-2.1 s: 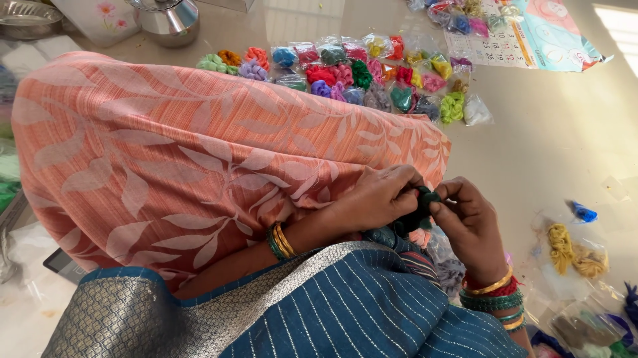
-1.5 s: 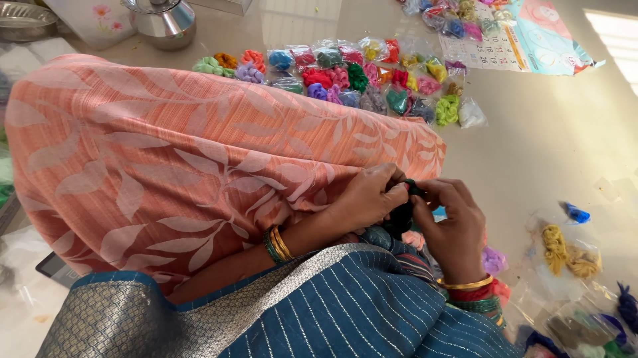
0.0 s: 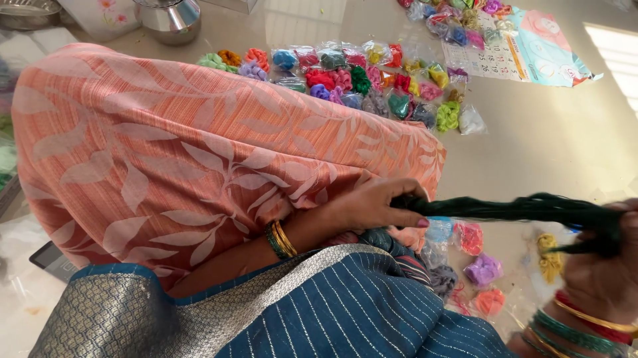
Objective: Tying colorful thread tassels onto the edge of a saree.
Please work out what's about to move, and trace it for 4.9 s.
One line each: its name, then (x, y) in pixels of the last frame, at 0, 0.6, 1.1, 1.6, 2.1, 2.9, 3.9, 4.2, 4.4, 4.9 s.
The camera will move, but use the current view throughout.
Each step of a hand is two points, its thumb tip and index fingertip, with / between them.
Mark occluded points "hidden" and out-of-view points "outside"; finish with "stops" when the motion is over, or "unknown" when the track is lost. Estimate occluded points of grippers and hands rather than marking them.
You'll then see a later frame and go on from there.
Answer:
dark green thread skein: (518, 209) (425, 204) (425, 212) (445, 199) (426, 208) (422, 211) (400, 168) (415, 214) (444, 209) (418, 205)
left hand: (422, 226)/(424, 213) (420, 216)/(430, 190) (418, 217)/(431, 182) (414, 190)/(417, 171) (416, 212)/(424, 191) (414, 214)/(416, 195) (360, 149)/(387, 152) (387, 179)/(381, 197) (410, 210)/(392, 198) (418, 218)/(425, 197)
right hand: (627, 227)/(622, 224) (444, 215)/(442, 190) (433, 221)/(432, 189) (458, 207)/(464, 193) (437, 212)/(435, 203) (445, 206)/(442, 196) (476, 205)/(471, 195) (506, 197)/(491, 188) (484, 208)/(475, 170) (436, 213)/(442, 202)

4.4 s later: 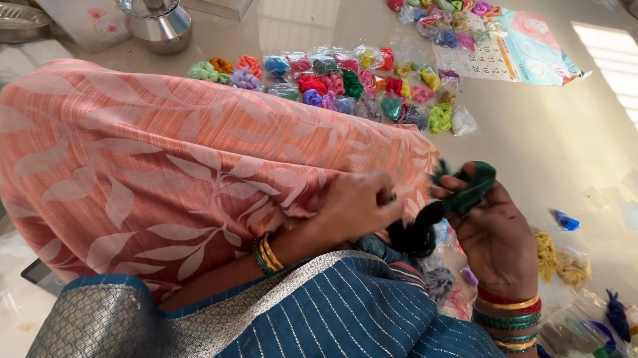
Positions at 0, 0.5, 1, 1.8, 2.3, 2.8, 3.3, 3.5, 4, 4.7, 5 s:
dark green thread skein: (439, 209) (413, 205) (410, 207) (411, 216) (414, 220) (415, 208) (403, 209) (403, 210) (418, 203) (430, 198) (420, 195)
left hand: (405, 210)/(387, 199) (414, 219)/(420, 197) (414, 210)/(419, 192) (413, 206)/(411, 195) (410, 214)/(418, 198) (407, 197)/(413, 198) (407, 193)/(411, 194) (408, 193)/(411, 195) (404, 188)/(410, 188) (404, 188)/(410, 180) (400, 184)/(408, 177)
right hand: (478, 206)/(469, 169) (431, 212)/(437, 202) (426, 213)/(429, 196) (427, 217)/(429, 208) (429, 220)/(431, 209) (431, 208)/(426, 200) (428, 209)/(426, 191) (416, 209)/(421, 197) (442, 211)/(450, 197) (465, 205)/(474, 193) (440, 213)/(449, 195)

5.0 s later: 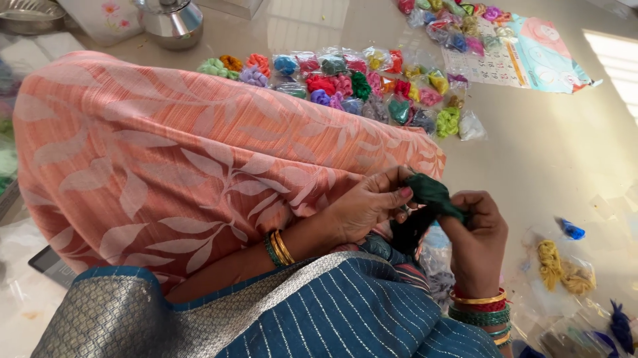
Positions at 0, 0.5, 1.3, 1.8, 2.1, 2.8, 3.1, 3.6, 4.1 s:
dark green thread skein: (427, 199) (425, 203) (496, 210) (443, 198) (429, 192) (382, 183) (392, 168) (410, 202) (358, 180)
left hand: (408, 187)/(416, 181) (417, 208)/(416, 184) (394, 171)/(393, 160) (433, 226)/(432, 188) (419, 200)/(421, 198) (340, 124)/(353, 140) (321, 107)/(339, 116) (390, 160)/(387, 145) (167, 165)/(156, 156)
right hand: (446, 218)/(456, 200) (457, 217)/(455, 206) (618, 224)/(587, 207) (459, 201)/(453, 197) (440, 206)/(439, 201) (424, 229)/(417, 219) (471, 232)/(463, 216) (422, 193)/(467, 120) (513, 185)/(499, 180)

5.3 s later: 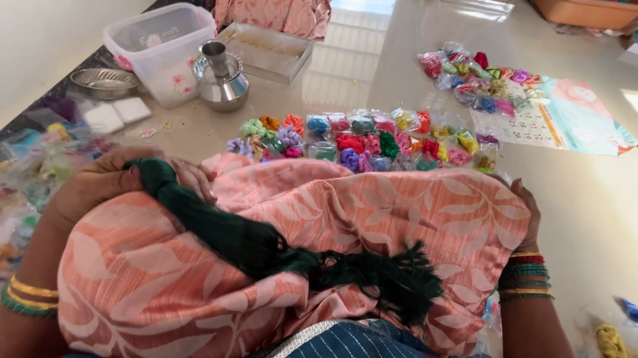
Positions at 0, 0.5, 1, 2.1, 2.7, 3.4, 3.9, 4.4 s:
dark green thread skein: (274, 254) (296, 231) (312, 234) (351, 237) (376, 240) (351, 239) (351, 243) (339, 289)
peach leaf-print saree: (299, 244) (325, 217) (356, 227) (336, 223) (348, 235) (332, 221) (341, 221) (337, 244)
left hand: (138, 171)/(163, 154) (195, 137)/(210, 128) (189, 138)/(198, 133) (292, 285)/(289, 266) (281, 313)/(286, 300) (231, 288)/(239, 273) (233, 242)/(239, 233) (190, 308)/(203, 304)
right hand: (522, 179)/(487, 174) (520, 182)/(481, 167) (607, 235)/(561, 206) (482, 279)/(494, 296) (547, 284)/(545, 284) (474, 296)/(472, 286) (489, 312)/(486, 293) outside

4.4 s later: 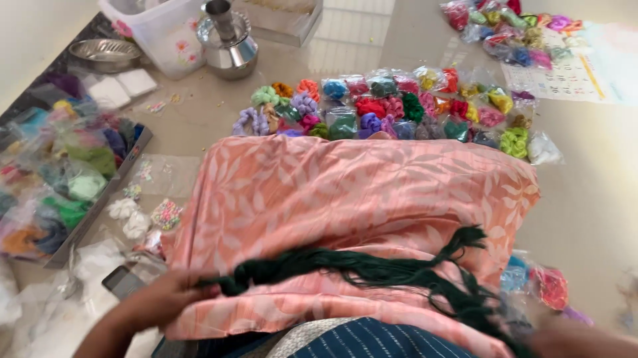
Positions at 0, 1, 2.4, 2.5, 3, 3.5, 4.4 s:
dark green thread skein: (359, 265) (412, 169) (427, 173) (404, 150) (403, 173) (423, 171) (428, 180)
left hand: (212, 286)/(225, 281) (469, 32)/(478, 25) (301, 141)/(310, 141) (284, 136)/(296, 141) (287, 135)/(297, 142) (288, 134)/(298, 142) (304, 142)/(303, 131)

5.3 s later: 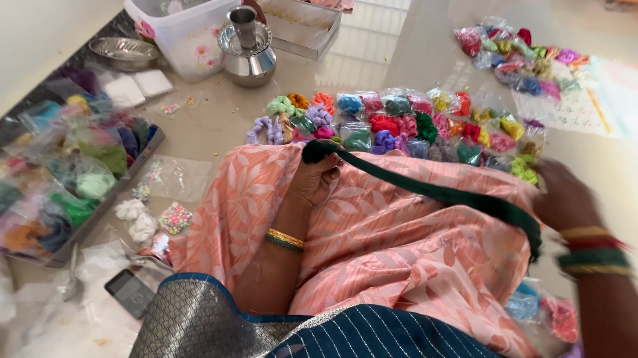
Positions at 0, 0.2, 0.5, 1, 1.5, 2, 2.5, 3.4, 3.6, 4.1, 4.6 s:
dark green thread skein: (429, 190) (448, 195) (434, 175) (422, 185) (423, 187) (424, 180) (402, 191) (418, 194) (409, 189) (415, 157) (412, 190)
left hand: (335, 156)/(333, 146) (336, 155)/(332, 140) (323, 144)/(322, 140) (319, 143)/(318, 139) (320, 144)/(322, 146) (317, 144)/(318, 150) (320, 149)/(321, 150) (324, 152)/(321, 146) (321, 151)/(318, 145) (318, 147)/(318, 148) (309, 149)/(307, 145)
right hand: (533, 196)/(529, 168) (382, 171)/(391, 135) (409, 159)/(404, 152) (571, 244)/(561, 229) (357, 169)/(354, 130) (573, 221)/(571, 212) (392, 180)/(403, 158) (556, 228)/(555, 209) (455, 181)/(455, 159) (450, 167)/(443, 152) (564, 211)/(562, 181)

